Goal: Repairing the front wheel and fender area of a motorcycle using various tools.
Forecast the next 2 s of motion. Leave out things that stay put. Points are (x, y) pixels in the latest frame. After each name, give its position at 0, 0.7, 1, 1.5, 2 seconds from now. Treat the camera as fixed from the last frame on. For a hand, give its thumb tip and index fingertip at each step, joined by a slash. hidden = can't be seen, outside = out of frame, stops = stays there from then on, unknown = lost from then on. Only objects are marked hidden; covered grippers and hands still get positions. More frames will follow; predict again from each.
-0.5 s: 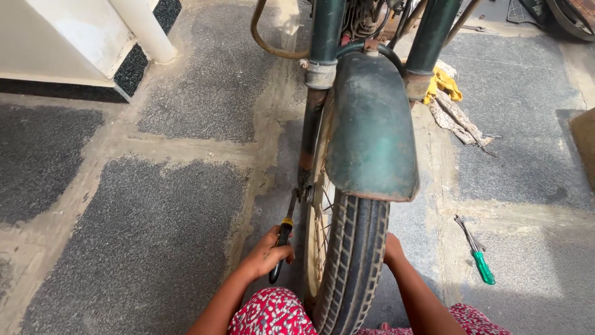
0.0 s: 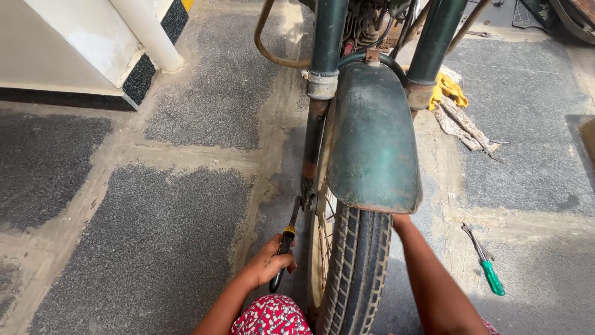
metal socket wrench: hidden (451, 134) (456, 236) hidden hidden
right hand: (377, 210)/(378, 206) (419, 151)/(414, 138) (433, 239)/(425, 233) (387, 258)/(388, 257) (383, 207)/(382, 207)

